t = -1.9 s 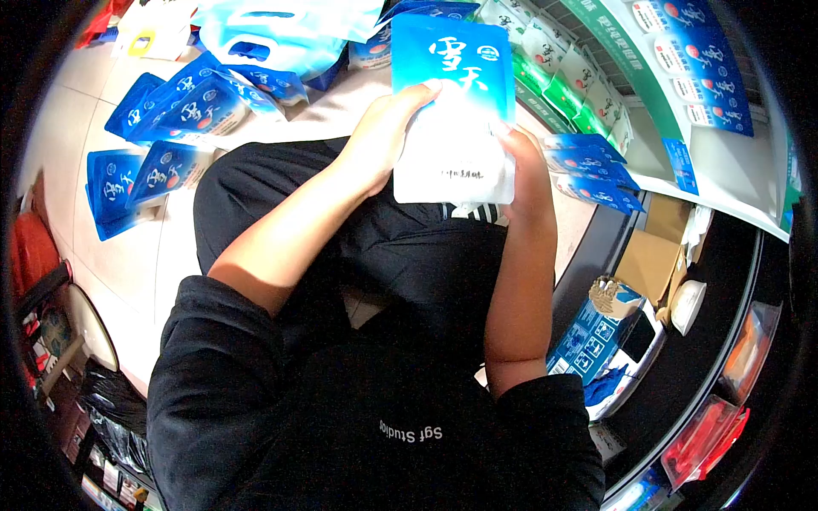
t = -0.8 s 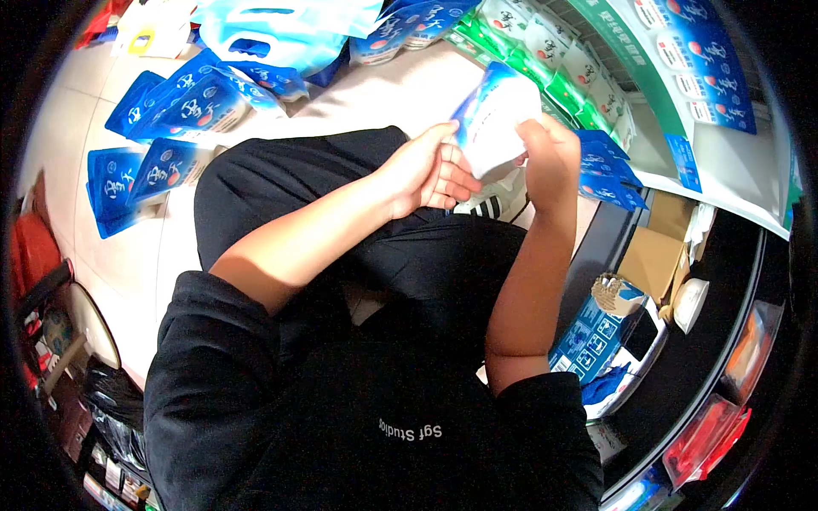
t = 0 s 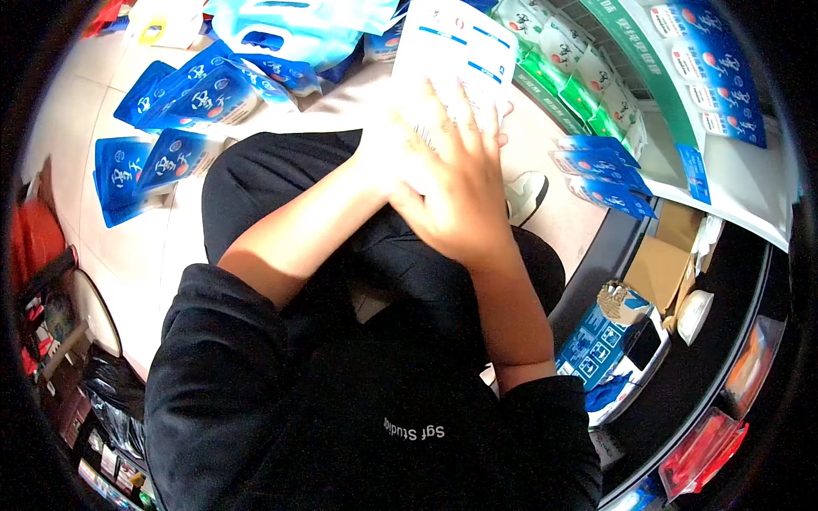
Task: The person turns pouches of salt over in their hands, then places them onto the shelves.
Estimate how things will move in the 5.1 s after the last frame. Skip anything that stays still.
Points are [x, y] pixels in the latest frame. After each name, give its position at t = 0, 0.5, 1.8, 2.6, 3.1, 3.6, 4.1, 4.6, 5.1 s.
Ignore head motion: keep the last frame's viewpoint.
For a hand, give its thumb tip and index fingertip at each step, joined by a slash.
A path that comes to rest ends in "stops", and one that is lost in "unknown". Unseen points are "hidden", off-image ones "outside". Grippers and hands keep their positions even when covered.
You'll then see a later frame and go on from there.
blue and white salt pouch: [450, 83] [440, 93] [442, 93] [459, 95] [459, 99] [461, 98] [460, 99] [460, 99] [452, 107]
left hand: [399, 78]/[468, 72] [413, 44]/[495, 63] [431, 57]/[498, 78] [368, 40]/[470, 52] [361, 50]/[465, 48] [377, 48]/[472, 61] [371, 47]/[467, 59] [357, 49]/[468, 51] [407, 70]/[465, 81]
right hand: [392, 174]/[399, 117] [417, 386]/[395, 388] [573, 142]/[571, 173] [527, 111]/[488, 88] [528, 113]/[486, 87] [526, 113]/[486, 88] [527, 114]/[486, 88] [525, 112]/[486, 87] [521, 110]/[483, 90]

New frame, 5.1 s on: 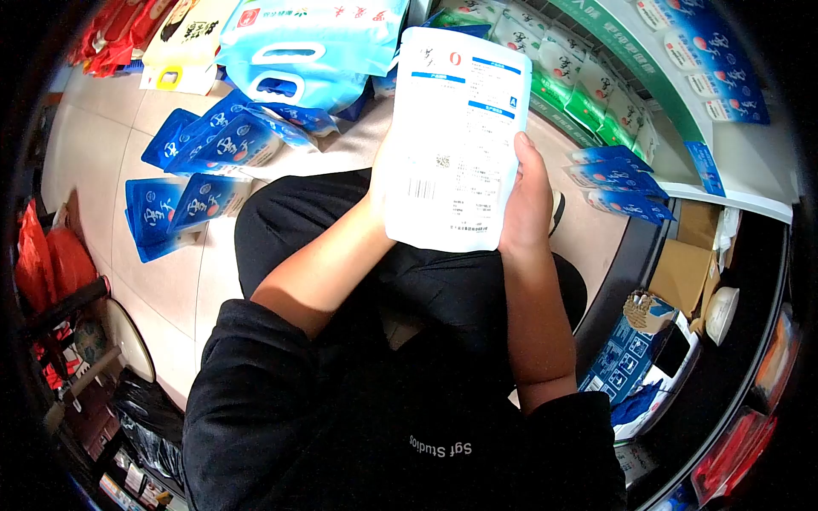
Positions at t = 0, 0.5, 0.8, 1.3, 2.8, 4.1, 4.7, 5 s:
blue and white salt pouch: [456, 141] [447, 132] [470, 130] [493, 137] [684, 6] [675, 6] hidden hidden
blue and white salt pouch: [619, 180] [619, 180] [619, 180] [619, 180] [619, 180] [619, 180] [619, 180] [629, 204]
left hand: [410, 110]/[467, 113] [411, 101]/[478, 113] [477, 134]/[439, 86] [471, 128]/[480, 135] [675, 11]/outside [652, 0]/outside [597, 202]/[603, 199] [623, 212]/[628, 192]
right hand: [520, 135]/[484, 120] [507, 136]/[502, 126] [499, 136]/[486, 136] [510, 144]/[509, 126] [687, 39]/[710, 40] [693, 41]/[689, 32] [646, 234]/[648, 229] [635, 232]/[642, 227]

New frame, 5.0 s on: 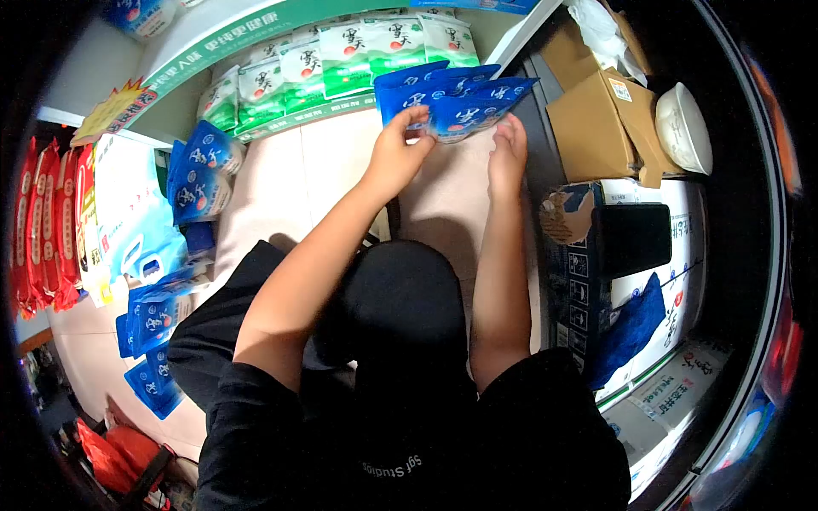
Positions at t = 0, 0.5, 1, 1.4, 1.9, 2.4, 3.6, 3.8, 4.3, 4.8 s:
blue and white salt pouch: [463, 114] [463, 130] [324, 177] [194, 252] [168, 264] [173, 258] [183, 258] [184, 255] [195, 245] [192, 247]
left hand: [434, 136]/[428, 111] [439, 128]/[432, 121] [309, 192]/[310, 154] [174, 260]/[182, 235] [152, 268]/[164, 246] [145, 263]/[161, 239] [144, 265]/[160, 238] [144, 265]/[159, 238] [149, 262]/[168, 235] [148, 263]/[167, 236]
right hand: [496, 133]/[506, 119] [494, 118]/[498, 108] [367, 90]/[370, 65] [176, 199]/[184, 190] [209, 298]/[217, 275] [212, 303]/[210, 280] [202, 265]/[210, 262] [202, 243]/[212, 253] [218, 223]/[222, 225] [214, 226]/[218, 227]

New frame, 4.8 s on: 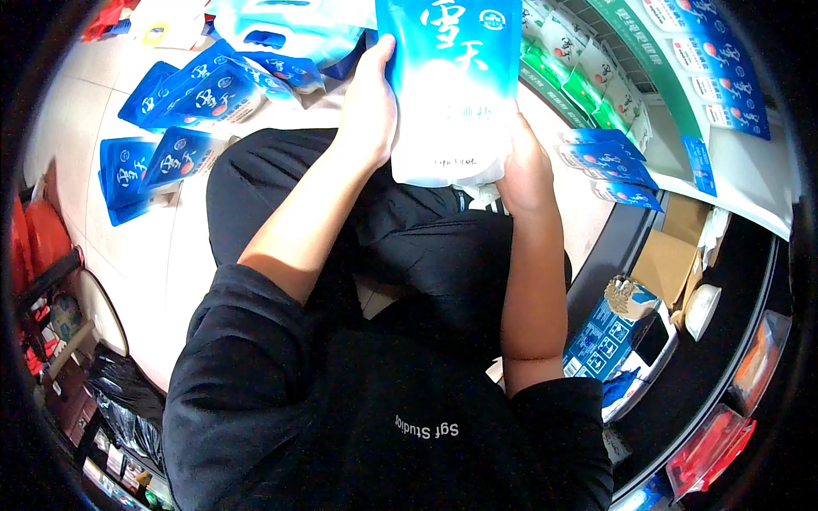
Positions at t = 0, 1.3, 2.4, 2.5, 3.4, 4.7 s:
left hand: [383, 35]/[422, 40] [384, 36]/[421, 38] [388, 38]/[425, 41] [388, 38]/[428, 42] [385, 39]/[419, 45] [397, 44]/[424, 48]
right hand: [509, 104]/[475, 96] [508, 105]/[477, 98] [491, 107]/[462, 110] [498, 104]/[469, 105] [504, 98]/[473, 99] [506, 96]/[477, 100]

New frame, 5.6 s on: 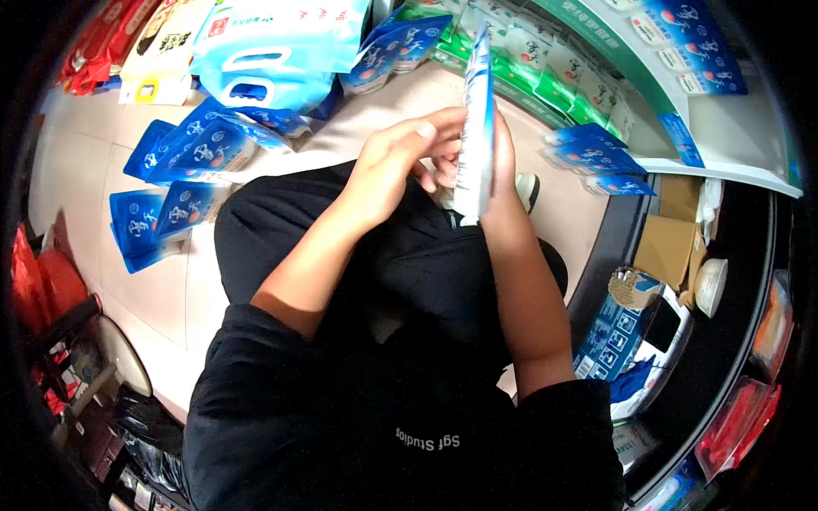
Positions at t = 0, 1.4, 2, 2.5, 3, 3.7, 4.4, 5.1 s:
blue and white salt pouch: [477, 128] [519, 136] [520, 136] [494, 126] [450, 117] [435, 119] [385, 129] [370, 135]
left hand: [428, 121]/[459, 112] [455, 183]/[460, 191] [473, 199]/[482, 185] [465, 176]/[469, 142] [413, 116]/[430, 119] [399, 106]/[423, 121] [377, 129]/[430, 125] [378, 114]/[423, 172]
right hand: [493, 105]/[438, 116] [533, 125]/[433, 113] [537, 113]/[434, 109] [515, 105]/[449, 111] [481, 105]/[462, 102] [472, 131]/[458, 112] [427, 198]/[410, 183] [458, 187]/[457, 187]

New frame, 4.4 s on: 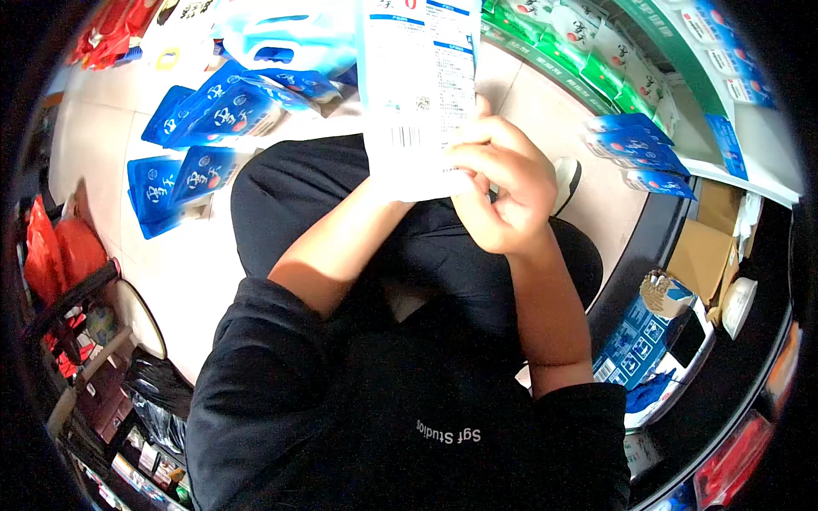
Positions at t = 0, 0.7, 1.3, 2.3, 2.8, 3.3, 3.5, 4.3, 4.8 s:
blue and white salt pouch: [419, 92] [401, 96] [416, 90] [635, 162] [774, 140] hidden hidden [760, 104] hidden
left hand: [411, 93]/[470, 93] [412, 73]/[461, 142] [419, 69]/[467, 149] [614, 182]/[600, 129] [765, 159]/[759, 117] unknown
right hand: [464, 172]/[446, 153] [500, 163]/[499, 163] [498, 160]/[493, 164] [632, 186]/[643, 151] [767, 170]/[778, 166] unknown

